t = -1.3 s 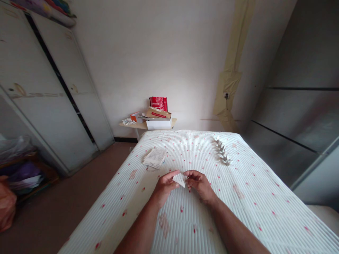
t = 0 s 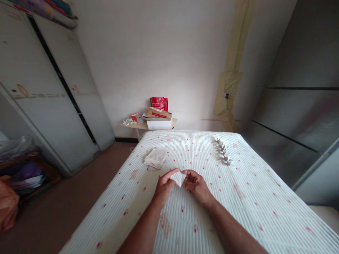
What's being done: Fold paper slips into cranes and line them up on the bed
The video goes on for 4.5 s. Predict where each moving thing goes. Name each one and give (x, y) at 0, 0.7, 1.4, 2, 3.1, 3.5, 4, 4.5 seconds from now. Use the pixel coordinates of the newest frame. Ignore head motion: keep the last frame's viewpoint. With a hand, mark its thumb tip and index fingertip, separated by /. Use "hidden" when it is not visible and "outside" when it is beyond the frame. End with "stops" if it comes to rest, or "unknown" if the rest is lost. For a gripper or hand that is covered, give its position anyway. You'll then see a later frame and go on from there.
left hand: (175, 181)/(178, 170) (175, 183)/(180, 173) (177, 182)/(180, 173) (177, 184)/(180, 172) (178, 182)/(179, 178) (179, 178)/(179, 181) (178, 177)/(176, 181) (179, 178)/(176, 182)
right hand: (184, 184)/(182, 175) (187, 183)/(182, 176) (186, 185)/(181, 175) (184, 181)/(182, 179) (183, 179)/(182, 178) (183, 178)/(181, 180) (184, 176)/(181, 179) (182, 181)/(181, 180)

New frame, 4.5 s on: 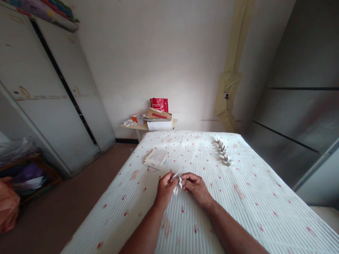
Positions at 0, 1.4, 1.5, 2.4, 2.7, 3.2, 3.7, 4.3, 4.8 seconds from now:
left hand: (179, 179)/(176, 182) (178, 185)/(181, 183) (178, 187)/(182, 186) (182, 185)/(181, 185) (183, 188)/(182, 187) (185, 187)/(182, 188) (184, 187)/(183, 187) (180, 179)/(183, 182) (178, 176)/(182, 181)
right hand: (182, 181)/(182, 180) (188, 180)/(187, 184) (189, 180)/(188, 183) (183, 185)/(182, 182) (183, 183)/(184, 185) (182, 181)/(184, 184) (187, 176)/(188, 177) (183, 180)/(187, 183) (184, 177)/(188, 182)

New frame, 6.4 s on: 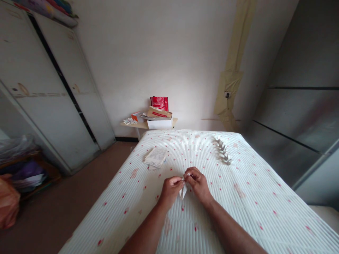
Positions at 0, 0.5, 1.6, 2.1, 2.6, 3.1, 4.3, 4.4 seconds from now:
left hand: (185, 182)/(184, 187) (184, 183)/(186, 183) (182, 185)/(179, 168) (185, 189)/(180, 167) (181, 185)/(183, 177) (179, 189)/(182, 190) (181, 186)/(184, 187) (181, 187)/(184, 187)
right hand: (185, 175)/(186, 180) (186, 176)/(187, 178) (183, 179)/(182, 181) (184, 178)/(183, 181) (184, 179)/(183, 181) (184, 185)/(183, 188) (190, 184)/(188, 188) (190, 184)/(189, 188)

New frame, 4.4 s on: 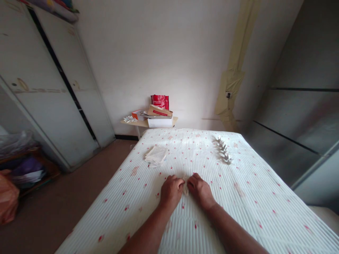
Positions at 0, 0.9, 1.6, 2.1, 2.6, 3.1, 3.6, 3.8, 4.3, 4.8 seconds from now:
left hand: (181, 185)/(184, 186) (180, 195)/(190, 189) (182, 197)/(192, 191) (183, 201)/(191, 196) (183, 205)/(190, 195) stops
right hand: (190, 182)/(188, 187) (190, 183)/(188, 184) (188, 181)/(188, 182) (188, 181)/(188, 181) (187, 177)/(188, 179) (189, 178)/(188, 179) (186, 176)/(187, 177) (186, 174)/(186, 175) (184, 178)/(186, 176) (185, 172)/(187, 173)

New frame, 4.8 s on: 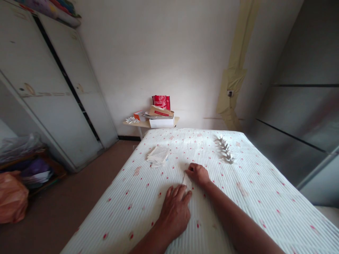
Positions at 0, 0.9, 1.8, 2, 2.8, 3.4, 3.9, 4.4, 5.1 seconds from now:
left hand: (185, 206)/(193, 194) (186, 206)/(193, 193) (185, 206)/(194, 193) (179, 193)/(190, 185) (183, 184)/(190, 180) (183, 184)/(190, 179) (182, 184)/(189, 180) (181, 180)/(189, 177) (184, 185)/(181, 180)
right hand: (187, 171)/(190, 173) (186, 175)/(189, 173) (192, 180)/(190, 183) (191, 185)/(189, 189) (192, 195)/(190, 199) (190, 192)/(186, 195) (189, 191)/(185, 194) (189, 197)/(186, 201) (191, 180)/(187, 171)

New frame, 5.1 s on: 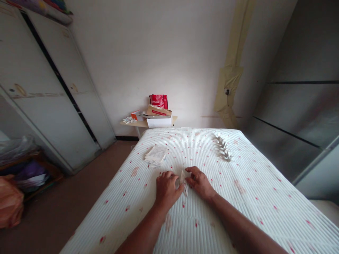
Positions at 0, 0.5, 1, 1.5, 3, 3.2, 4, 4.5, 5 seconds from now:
folded white paper slip: (184, 180) (184, 181) (189, 182) (192, 186) (193, 186) (191, 185) (188, 186) (191, 187) (188, 187)
left hand: (182, 184)/(179, 179) (184, 187)/(180, 180) (182, 183)/(186, 185) (186, 192)/(188, 193) (187, 193)/(191, 193) (187, 193)/(191, 193) (174, 192)/(178, 192) (186, 180)/(184, 180) (175, 185)/(178, 184)
right hand: (189, 179)/(185, 170) (190, 180)/(184, 178) (198, 182)/(195, 185) (202, 184)/(198, 184) (203, 180)/(200, 181) (195, 182)/(193, 183) (202, 186)/(199, 187) stops

